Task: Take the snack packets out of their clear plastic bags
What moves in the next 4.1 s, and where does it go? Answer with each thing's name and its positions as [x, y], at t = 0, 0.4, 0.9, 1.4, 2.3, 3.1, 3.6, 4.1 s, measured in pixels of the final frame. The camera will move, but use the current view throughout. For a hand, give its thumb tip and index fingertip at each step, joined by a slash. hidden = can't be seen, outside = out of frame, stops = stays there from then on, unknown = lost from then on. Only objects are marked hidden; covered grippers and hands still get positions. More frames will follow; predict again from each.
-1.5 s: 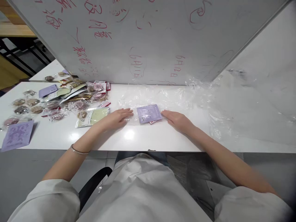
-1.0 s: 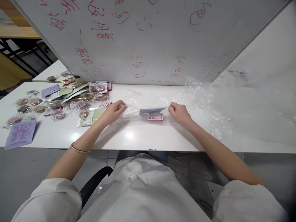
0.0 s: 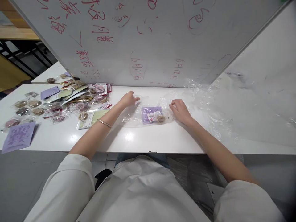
purple snack packet bundle: [152, 115] [146, 112] [145, 110] [146, 115] [149, 106] [155, 105] [153, 101] [153, 107]
clear plastic wrap sheet: [149, 109] [145, 113] [146, 108] [146, 115] [146, 108] [149, 105] [152, 102] [154, 108]
left hand: [138, 99]/[133, 94] [122, 99]/[121, 94] [127, 111]/[133, 111] [129, 108]/[131, 107] [138, 112]/[143, 101] [147, 111]/[150, 97] [148, 102]/[151, 99] [148, 102]/[151, 96]
right hand: [171, 105]/[171, 105] [179, 104]/[179, 102] [163, 109]/[158, 110] [160, 108]/[159, 105] [166, 100]/[164, 99] [155, 100]/[153, 100] [157, 97]/[150, 99] [154, 104]/[152, 100]

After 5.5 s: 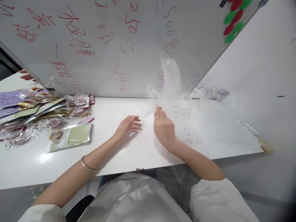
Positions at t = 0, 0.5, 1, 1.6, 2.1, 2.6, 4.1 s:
green snack packet: [71, 137] [71, 137] [75, 137] [128, 136] [127, 136] [126, 133] [129, 129]
clear plastic bag with black marks: [170, 96] [137, 116] [130, 130] [128, 129] [128, 126] [128, 128] [130, 126]
left hand: [135, 116]/[138, 118] [126, 116]/[128, 115] [82, 146]/[89, 130] [134, 142]/[137, 130] [125, 151]/[130, 138] [118, 149]/[125, 132] [122, 124]/[124, 121]
right hand: [157, 118]/[155, 108] [137, 139]/[134, 131] [121, 117]/[121, 123] [144, 126]/[141, 111] [140, 144]/[129, 139] [144, 138]/[135, 130] [138, 123]/[140, 126]

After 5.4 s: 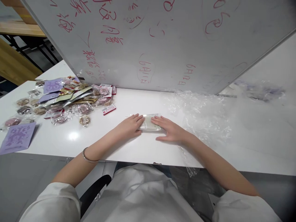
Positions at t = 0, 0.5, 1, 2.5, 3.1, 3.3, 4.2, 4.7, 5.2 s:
green snack packet: [151, 123] [237, 81] [253, 83] [254, 91] [254, 91] [254, 91] hidden hidden hidden
clear plastic bag with black marks: [151, 123] [237, 81] [253, 83] [254, 91] [254, 91] [254, 91] hidden hidden hidden
clear plastic wrap sheet: [203, 120] [203, 120] [203, 120] [167, 115] [157, 118] [159, 113] [154, 115] [151, 116] [145, 118]
left hand: [139, 130]/[145, 119] [145, 120]/[148, 109] [143, 117]/[146, 108] [137, 110]/[130, 110] [128, 103]/[128, 104] [128, 107]/[127, 108] [141, 116]/[136, 106] [144, 110]/[133, 102] [121, 99]/[114, 91]
right hand: [156, 135]/[150, 120] [249, 98]/[259, 93] [233, 86]/[242, 85] [188, 90]/[183, 92] [183, 125]/[177, 117] [199, 118]/[197, 111] [182, 119]/[177, 112] [162, 130]/[154, 126] [166, 124]/[166, 128]

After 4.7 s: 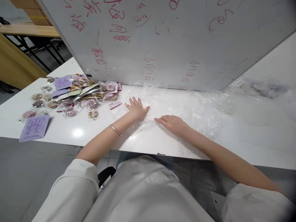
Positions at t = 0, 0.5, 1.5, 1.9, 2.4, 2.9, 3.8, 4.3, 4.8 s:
pair of round wrapped snacks, tan and pink: hidden [109, 93] [152, 112] [153, 112] [156, 115] [156, 114] [157, 111] [156, 110] [158, 116]
pink round wrapped snack: hidden hidden [116, 102] [115, 103] [152, 112] [164, 112] [168, 111] [168, 110] [168, 114]
left hand: [149, 106]/[138, 98] [127, 95]/[120, 87] [150, 108]/[148, 95] [113, 103]/[112, 100] [155, 118]/[158, 109] [143, 101]/[147, 113] [144, 106]/[148, 112] [145, 106]/[146, 112] [154, 120]/[161, 111]
right hand: [165, 124]/[158, 120] [170, 118]/[169, 122] [168, 117]/[169, 120] [166, 120]/[167, 119] [160, 134]/[154, 132] [172, 105]/[175, 112] [168, 108]/[170, 111] [173, 103]/[168, 106] [171, 108]/[171, 103]

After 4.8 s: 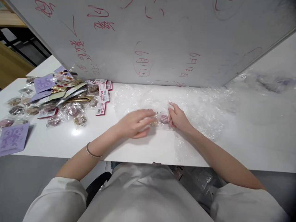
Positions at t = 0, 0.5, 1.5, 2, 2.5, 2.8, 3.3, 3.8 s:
clear plastic wrap sheet: [150, 111] [151, 112] [151, 115] [151, 114] [153, 107] [155, 109] [154, 115] [158, 122]
pair of round wrapped snacks, tan and pink: [153, 119] [152, 117] [150, 116] [152, 115] [153, 106] [155, 109] [153, 113] [156, 120]
pink round wrapped snack: [164, 118] [160, 116] [160, 116] [159, 116] [160, 106] [159, 110] [157, 114] [161, 123]
left hand: [148, 126]/[156, 115] [142, 118]/[151, 112] [138, 115]/[143, 109] [140, 121]/[144, 112] [140, 111]/[144, 102] [142, 114]/[151, 99] [154, 117]/[155, 110] [156, 118]/[154, 113]
right hand: [168, 109]/[168, 103] [169, 122]/[159, 113] [167, 115]/[160, 109] [168, 122]/[163, 112] unknown

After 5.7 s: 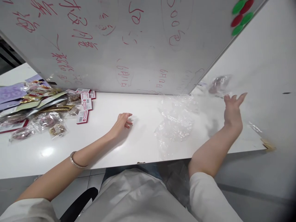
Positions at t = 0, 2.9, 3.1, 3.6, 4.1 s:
clear plastic wrap sheet: [219, 84] [206, 93] stops
clear plastic wrap sheet: [176, 123] [145, 114] [143, 116] [143, 117] [137, 116]
small red and white labelled packet: [86, 102] [86, 102] [80, 94] [125, 123] [120, 120]
left hand: [126, 113]/[132, 117] [111, 114]/[108, 111] [89, 99]/[84, 91] [130, 128]/[130, 123] [123, 125]/[124, 120]
right hand: [222, 98]/[226, 93] [172, 97]/[171, 102] [166, 100]/[166, 105] [167, 106]/[167, 108] [144, 128]/[142, 119]

